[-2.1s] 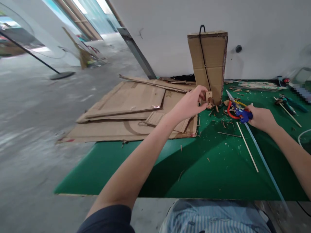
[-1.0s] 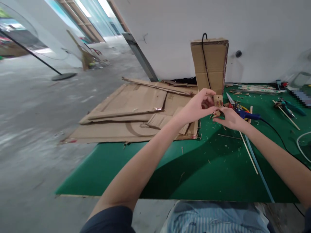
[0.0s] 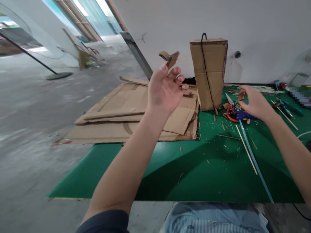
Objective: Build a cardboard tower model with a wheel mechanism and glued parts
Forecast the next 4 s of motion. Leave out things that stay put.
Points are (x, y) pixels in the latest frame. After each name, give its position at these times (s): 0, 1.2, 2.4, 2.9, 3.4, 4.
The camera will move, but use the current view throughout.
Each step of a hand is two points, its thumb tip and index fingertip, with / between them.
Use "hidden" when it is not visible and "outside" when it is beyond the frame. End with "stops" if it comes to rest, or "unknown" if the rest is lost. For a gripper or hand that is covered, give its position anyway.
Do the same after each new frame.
small notched cardboard piece: (170, 58) (218, 96) (215, 105) (207, 105) (191, 100) hidden
small cardboard piece with hole: (242, 95) (230, 99) (226, 106) stops
left hand: (167, 61)/(182, 66) (215, 100)/(215, 93) (215, 105)/(213, 103) (209, 106)/(207, 102) (192, 106)/(192, 100) unknown
right hand: (240, 101)/(237, 88) (226, 104)/(230, 89) (223, 111)/(223, 105) (223, 112)/(222, 103) (223, 113)/(222, 99) (224, 113)/(223, 98)

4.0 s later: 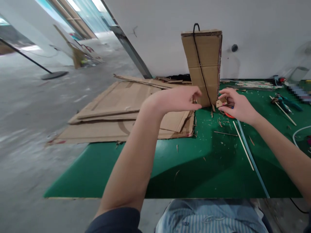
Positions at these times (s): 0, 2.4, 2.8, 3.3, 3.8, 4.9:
blue hot glue gun: (231, 110) (231, 110) (231, 110) (231, 110) (231, 110) (238, 111)
small cardboard piece with hole: (222, 102) (182, 92) (185, 93) (185, 93) (185, 93) hidden
wooden skewer with cardboard wheel: (277, 104) (277, 104) (274, 101) (272, 100) (273, 86) (201, 89)
right hand: (219, 110)/(218, 95) (228, 105)/(218, 88) (243, 100)/(236, 92) (266, 100)/(272, 97) (269, 87)/(275, 82) (246, 118)/(244, 111)

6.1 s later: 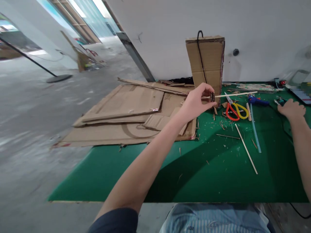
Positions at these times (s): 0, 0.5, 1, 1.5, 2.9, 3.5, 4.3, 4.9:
wooden skewer with cardboard wheel: (214, 97) (215, 98) (207, 86) (206, 81) (214, 88) stops
teal-handled cutting pliers: (281, 102) (281, 102) (290, 86) (239, 98) (225, 105) stops
left hand: (214, 104)/(213, 95) (217, 105)/(213, 95) (211, 94)/(206, 82) (209, 88)/(205, 80) (209, 94)/(215, 87) (209, 94)/(214, 90) (212, 94)/(210, 86) (212, 95)/(212, 90)
right hand: (278, 104)/(290, 103) (276, 104)/(291, 102) (292, 81)/(287, 84) (237, 99)/(233, 94) (222, 111)/(225, 113) (223, 111)/(228, 113) (223, 110)/(228, 110) (223, 110)/(223, 109)

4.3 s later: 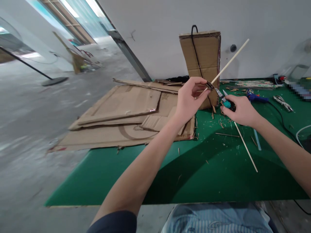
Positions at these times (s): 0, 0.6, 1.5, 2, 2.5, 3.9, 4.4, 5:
wooden skewer with cardboard wheel: (210, 85) (211, 86) (211, 87) (205, 81) (213, 87) (215, 90) (215, 93) (212, 97)
teal-handled cutting pliers: (225, 102) (225, 103) (225, 104) (229, 101) (230, 98) (229, 100) (229, 102) (225, 106)
left hand: (209, 92)/(207, 84) (209, 92)/(209, 88) (210, 94)/(209, 88) (205, 88)/(201, 76) (212, 93)/(208, 85) (206, 94)/(208, 93) (207, 96)/(207, 97) (204, 98)/(205, 100)
right hand: (221, 108)/(226, 108) (221, 108)/(221, 107) (221, 109)/(222, 108) (224, 105)/(225, 102) (223, 104)/(221, 95) (223, 103)/(222, 101) (222, 104)/(222, 102) (218, 107)/(218, 107)

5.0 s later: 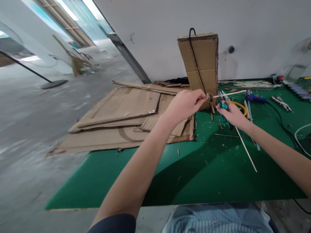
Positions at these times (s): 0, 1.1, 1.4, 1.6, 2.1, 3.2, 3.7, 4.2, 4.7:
wooden skewer with cardboard wheel: (211, 98) (211, 99) (211, 98) (208, 96) (205, 97) (207, 90) (206, 94) (201, 101) (203, 101)
teal-handled cutting pliers: (224, 107) (223, 107) (220, 107) (216, 109) (215, 111) (206, 125) (208, 128) stops
left hand: (203, 100)/(204, 101) (204, 101)/(203, 103) (204, 100)/(203, 102) (201, 97)/(200, 100) (199, 98)/(199, 101) (200, 92)/(198, 95) (200, 95)/(197, 98) (197, 101)/(196, 104) (198, 101)/(197, 104)
right hand: (216, 108)/(217, 108) (212, 112)/(216, 112) (211, 111)/(216, 113) (203, 110)/(211, 115) (202, 112)/(210, 119) (202, 132)/(198, 121) (258, 79)/(256, 78) (267, 80)/(268, 79) (256, 73)/(257, 75)

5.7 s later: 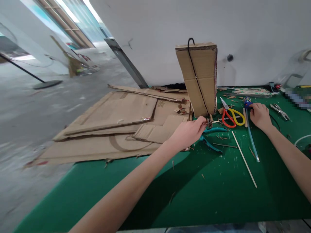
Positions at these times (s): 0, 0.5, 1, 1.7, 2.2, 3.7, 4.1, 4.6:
blue hot glue gun: (249, 104) (255, 104) (237, 119) (223, 136) stops
wooden skewer with cardboard wheel: (209, 122) (209, 118) (204, 112) (206, 116) (205, 114) (207, 116) stops
left hand: (204, 125)/(203, 124) (201, 122)/(203, 119) (200, 116)/(198, 119) (201, 120)/(200, 122) (200, 117)/(199, 121) (202, 118)/(199, 123) (202, 118)/(199, 123) (203, 120)/(201, 125)
right hand: (251, 111)/(249, 107) (258, 109)/(261, 101) (232, 128)/(233, 116) (224, 140)/(221, 129) stops

